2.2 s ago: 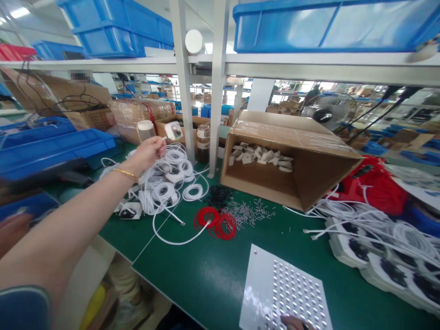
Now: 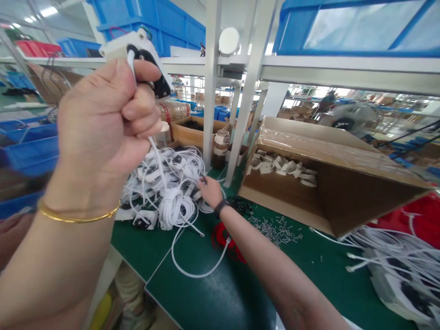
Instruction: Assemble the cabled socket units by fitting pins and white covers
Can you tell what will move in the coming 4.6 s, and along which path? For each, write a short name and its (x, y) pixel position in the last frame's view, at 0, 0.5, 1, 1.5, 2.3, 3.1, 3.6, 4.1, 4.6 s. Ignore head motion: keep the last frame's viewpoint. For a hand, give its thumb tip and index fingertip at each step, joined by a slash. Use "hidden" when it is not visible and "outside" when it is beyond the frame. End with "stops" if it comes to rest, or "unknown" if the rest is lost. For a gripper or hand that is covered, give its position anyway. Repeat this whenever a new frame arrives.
white socket unit with coiled cable: (137, 57) (215, 208) outside outside outside outside outside outside outside
white socket unit with coiled cable: (202, 182) (201, 188) (200, 193) stops
black tweezers: (203, 179) (252, 215) outside outside outside (264, 229) (276, 225) (293, 220) (308, 249)
bunch of thin red rings: (249, 248) (249, 248) (249, 248) (249, 248) (249, 248) (249, 248) (249, 248) (267, 241) (296, 302)
left hand: (130, 67)/(156, 75) (178, 262)/(176, 286) (241, 312)/(239, 320) outside/(263, 307) outside/(280, 318) outside/(286, 329) outside/(289, 329) outside/(286, 324) outside/(278, 310)
right hand: (200, 180)/(200, 180) (254, 185)/(217, 197) outside outside/(279, 325) outside (263, 245)/(264, 248) (255, 236)/(257, 239) (281, 233)/(282, 236) (311, 259)/(312, 263)

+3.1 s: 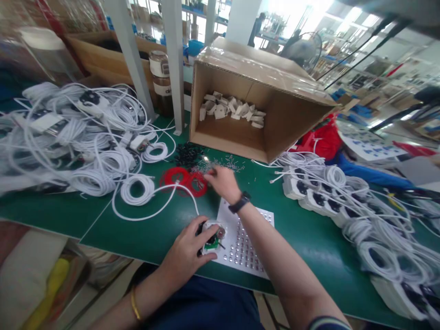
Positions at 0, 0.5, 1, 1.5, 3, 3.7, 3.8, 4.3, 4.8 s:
white socket unit with coiled cable: (212, 238) (212, 237) (211, 239) (213, 240) (216, 239) (213, 235) (213, 235) (209, 238) (211, 225)
black tweezers: (208, 165) (216, 158) (227, 147) (242, 173) (290, 188) (280, 184) (274, 181) (279, 180) (286, 180)
thin red gasket ring: hidden hidden hidden hidden hidden hidden hidden (271, 196) (273, 181)
bunch of thin red rings: (197, 184) (196, 183) (204, 172) (228, 209) stops
left hand: (210, 254)/(218, 228) (213, 260)/(220, 227) (212, 262)/(218, 224) (210, 251)/(213, 219) (216, 253)/(217, 218) (212, 247)/(216, 221) (214, 248)/(216, 221) (210, 247)/(208, 221) (213, 238)/(214, 211)
right hand: (207, 178)/(208, 180) (200, 173)/(202, 174) (216, 161)/(217, 163) (244, 179)/(244, 181) (284, 195)/(281, 197) (275, 192)/(276, 196) (274, 190)/(276, 192) (271, 195)/(274, 196) (279, 186)/(279, 188)

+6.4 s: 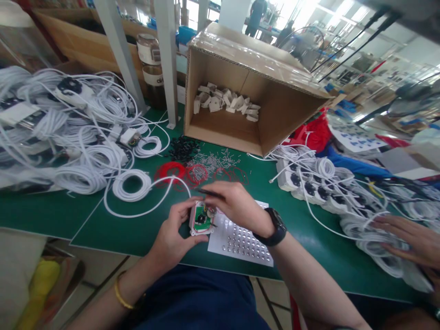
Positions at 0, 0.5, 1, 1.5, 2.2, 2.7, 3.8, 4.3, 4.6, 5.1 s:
black tweezers: (210, 192) (200, 191) (209, 194) (213, 206) (217, 220) (223, 155) (241, 223) (217, 224) (212, 228) (230, 217)
thin red gasket ring: (206, 209) (206, 217) (205, 221) (201, 223) (201, 224) (203, 223) stops
left hand: (206, 238)/(193, 205) (206, 239)/(195, 204) (204, 241)/(198, 212) (194, 223)/(191, 202) (194, 235)/(194, 200) (197, 234)/(194, 203) (210, 232)/(203, 205) stops
right hand: (204, 200)/(199, 200) (200, 201)/(210, 205) (209, 204)/(210, 207) unknown

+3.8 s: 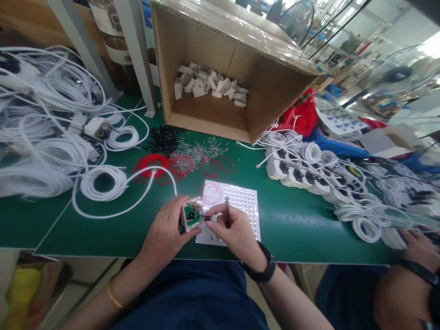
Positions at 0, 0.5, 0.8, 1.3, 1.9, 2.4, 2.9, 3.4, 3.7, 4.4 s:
white socket unit with coiled cable: (192, 214) (191, 213) (190, 214) (192, 214) (195, 242) (196, 242) (196, 225) (199, 222) stops
black tweezers: (227, 213) (202, 216) (196, 221) (214, 209) (255, 237) (255, 236) (254, 238) (242, 226) stops
thin red gasket ring: (192, 214) (191, 213) (190, 214) (192, 214) (195, 242) (196, 242) (196, 225) (199, 222) stops
small round silver disc: hidden hidden hidden hidden hidden hidden (222, 229) (203, 227) (201, 226) (196, 224)
left hand: (196, 224)/(188, 197) (197, 226)/(189, 199) (198, 226)/(189, 200) (195, 226)/(187, 200) (192, 265)/(206, 220) (194, 264)/(206, 221) (202, 247)/(195, 209) (205, 239)/(197, 206) stops
right hand: (205, 222)/(205, 216) (198, 215)/(189, 215) (198, 216)/(187, 218) (219, 205)/(209, 209) (236, 226)/(236, 229) (237, 227)/(235, 232) (238, 230)/(241, 233) (229, 223)/(230, 224) (228, 222)/(229, 223) (224, 222)/(225, 223)

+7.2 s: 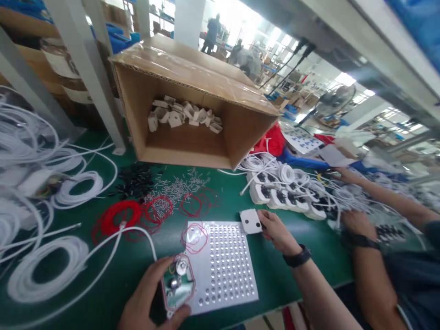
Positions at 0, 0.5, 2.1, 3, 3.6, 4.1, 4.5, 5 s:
white socket unit with coiled cable: hidden (197, 283) (178, 274) (174, 285) stops
black tweezers: hidden hidden hidden (200, 173) (214, 244) (198, 273) (200, 285) (230, 182)
white plastic cover: (251, 221) (239, 247) (179, 266) (172, 296) stops
right hand: (255, 208)/(255, 219) (244, 230)/(225, 230) unknown

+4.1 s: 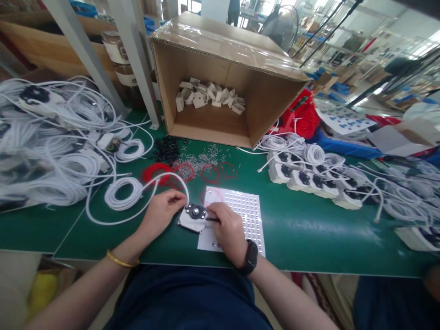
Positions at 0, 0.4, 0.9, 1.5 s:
black tweezers: (212, 219) (214, 227) (248, 157) (243, 228)
right hand: (218, 216)/(205, 212) (215, 219)/(202, 212) (242, 165)/(243, 166) (222, 223)/(221, 221)

